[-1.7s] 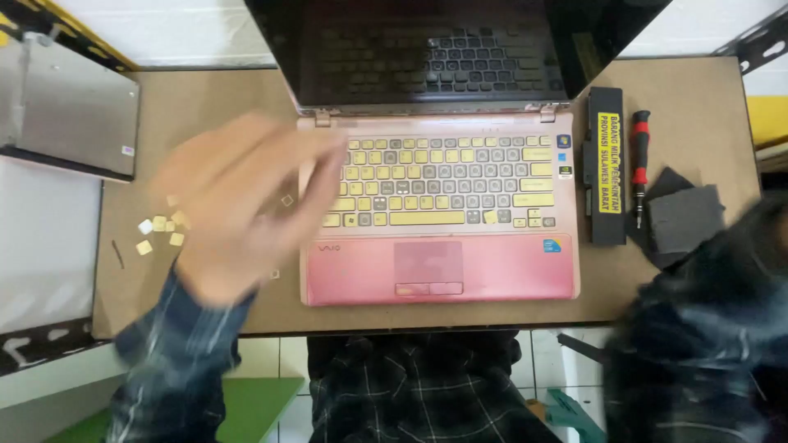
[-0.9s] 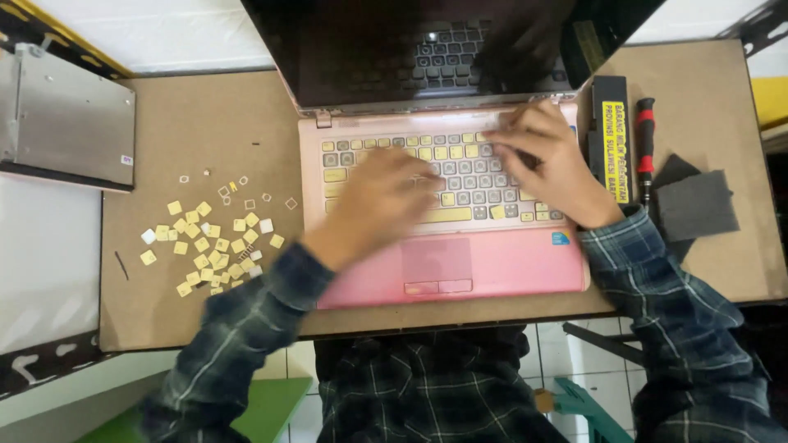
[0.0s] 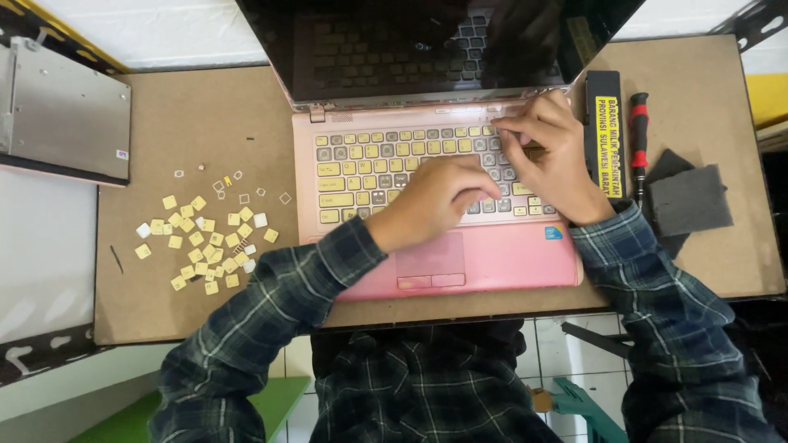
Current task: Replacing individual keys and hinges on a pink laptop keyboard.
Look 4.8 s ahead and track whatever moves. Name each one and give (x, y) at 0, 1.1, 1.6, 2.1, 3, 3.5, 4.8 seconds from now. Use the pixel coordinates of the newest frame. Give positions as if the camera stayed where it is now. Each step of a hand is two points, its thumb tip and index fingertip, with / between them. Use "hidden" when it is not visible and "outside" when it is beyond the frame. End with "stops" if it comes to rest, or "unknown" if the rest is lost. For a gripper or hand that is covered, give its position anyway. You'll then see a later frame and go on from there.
left hand: (489, 194)/(499, 198) (193, 239)/(198, 239) (155, 231)/(156, 219) (166, 234)/(167, 221) (143, 242)/(142, 230) (150, 259)/(141, 248) (173, 269)/(170, 268)
right hand: (504, 127)/(493, 123) (485, 132)/(477, 133) (485, 135)/(479, 136) (508, 121)/(497, 124) (506, 123)/(493, 126) (507, 125)/(493, 127) (500, 125)/(491, 130)

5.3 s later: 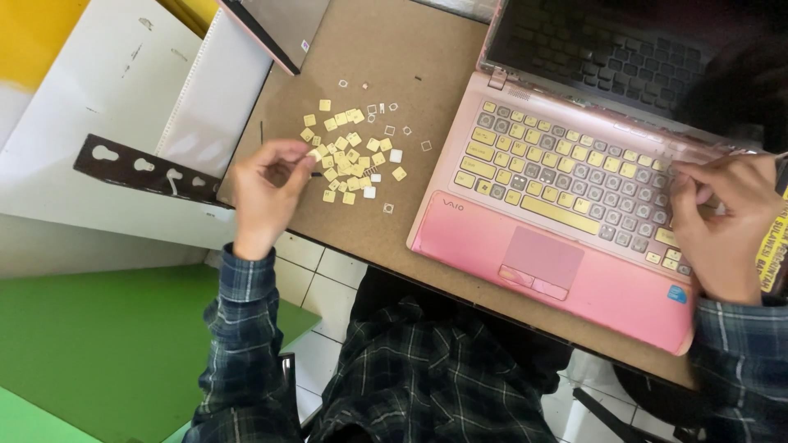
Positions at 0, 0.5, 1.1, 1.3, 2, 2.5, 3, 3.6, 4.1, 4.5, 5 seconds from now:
yellow keycap: (316, 154) (399, 180) (511, 211) (561, 225) (618, 236) (611, 231) (632, 217) (636, 193) (621, 227) (624, 233) (648, 244)
left hand: (314, 161)/(311, 148) (392, 185)/(399, 171) (502, 217)/(514, 206) (552, 229)/(568, 222) (614, 236)/(615, 237) (607, 234)/(611, 228) (625, 223)/(630, 212) (626, 193)/(639, 184) (614, 229)/(618, 223) (621, 237)/(624, 227) (646, 246)/(646, 240)
right hand: (690, 169)/(675, 169) (689, 168)/(674, 171) (725, 157)/(711, 157) (739, 158)/(723, 154) (734, 157)/(720, 151) stops

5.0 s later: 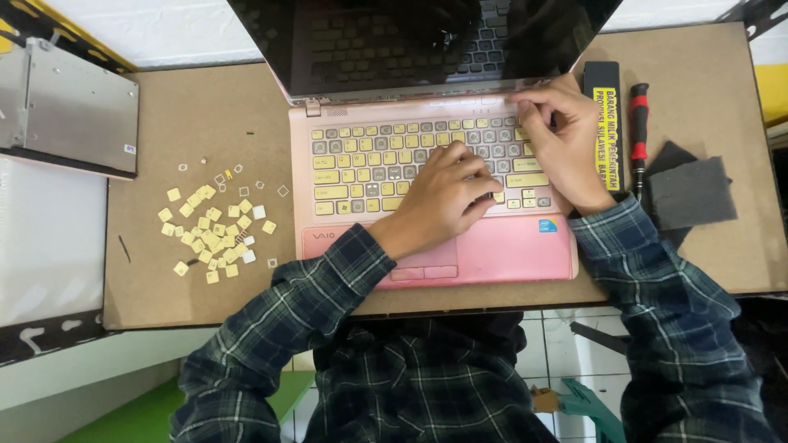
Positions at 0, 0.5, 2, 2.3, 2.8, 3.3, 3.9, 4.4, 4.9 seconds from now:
yellow keycap: (499, 197) (499, 198) hidden hidden hidden hidden (467, 199) stops
left hand: (497, 199)/(496, 193) (497, 200)/(495, 193) (491, 200)/(497, 188) (489, 206)/(481, 203) (482, 194)/(476, 185) (477, 199)/(471, 195) (464, 198)/(460, 194) stops

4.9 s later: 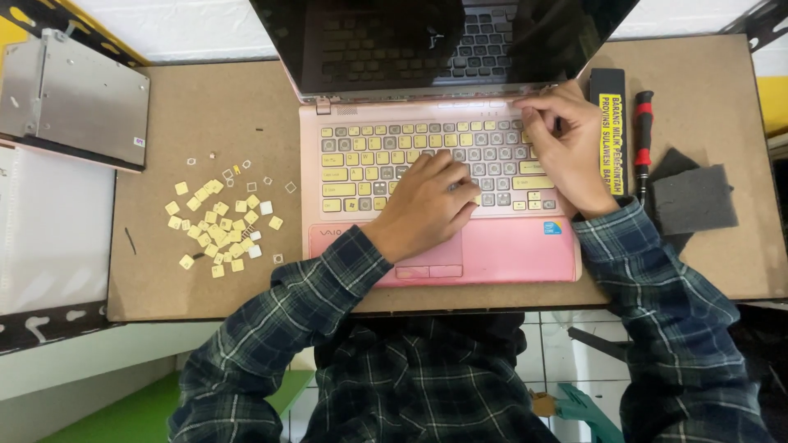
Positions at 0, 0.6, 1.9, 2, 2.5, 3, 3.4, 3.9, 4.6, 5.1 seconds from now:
left hand: (473, 197)/(467, 199) (471, 201)/(466, 199) (464, 211)/(473, 208) (463, 212)/(473, 208) (460, 214)/(475, 206) (458, 213)/(477, 204) (454, 211)/(477, 205) (454, 211)/(475, 199) (456, 213)/(479, 187) (429, 212)/(440, 202)
right hand: (522, 105)/(511, 104) (525, 107)/(511, 106) (500, 154)/(492, 138) (500, 154)/(492, 139) (494, 159)/(489, 143) (496, 156)/(490, 144) (496, 156)/(490, 143) stops

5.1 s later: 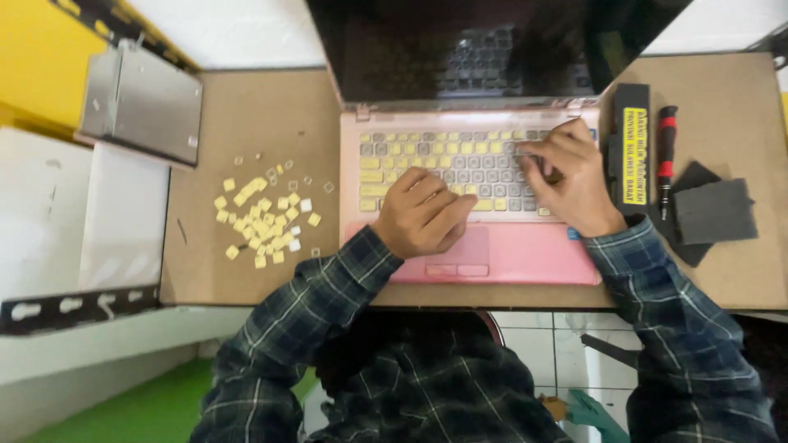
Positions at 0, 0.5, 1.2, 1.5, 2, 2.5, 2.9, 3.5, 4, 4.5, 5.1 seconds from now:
yellow keycap with white underside: hidden hidden (317, 187) (406, 175) hidden hidden hidden hidden hidden hidden hidden
left hand: (464, 213)/(473, 204) (261, 201)/(270, 185) (316, 189)/(309, 175) (404, 181)/(411, 174) (431, 174)/(433, 173) (433, 179)/(434, 176) (433, 180)/(436, 178) (432, 179)/(439, 176) (431, 178)/(436, 176) stops

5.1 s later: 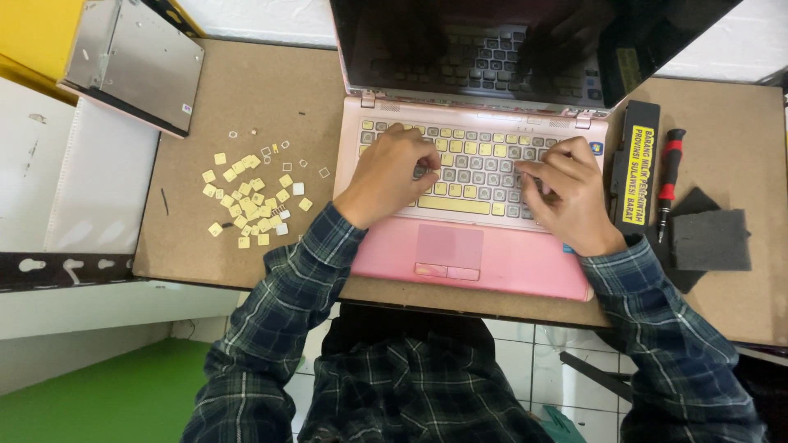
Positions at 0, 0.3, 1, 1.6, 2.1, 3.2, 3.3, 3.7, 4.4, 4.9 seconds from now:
yellow keycap with white underside: hidden (433, 159) (443, 268) (454, 270) (451, 270) (450, 270) (450, 271) (449, 272) hidden hidden
small white plastic key hinge: (233, 134) (233, 134) (233, 134) (233, 134) (232, 133) hidden hidden hidden hidden (374, 151)
left hand: (432, 178)/(433, 172) (435, 171)/(442, 152) (386, 254)/(403, 238) (213, 131)/(224, 137) (224, 139)/(239, 131) (265, 160)/(272, 155) (266, 163)/(271, 157) (268, 165)/(270, 160) (269, 156)/(275, 162) (376, 159)/(370, 151)
right hand: (525, 170)/(517, 165) (527, 176)/(519, 169) (446, 260)/(432, 244) (461, 261)/(445, 260) (459, 262)/(444, 260) (457, 261)/(442, 255) (456, 261)/(441, 255) (455, 262)/(439, 258) (367, 322)/(368, 320) (352, 317)/(361, 317)

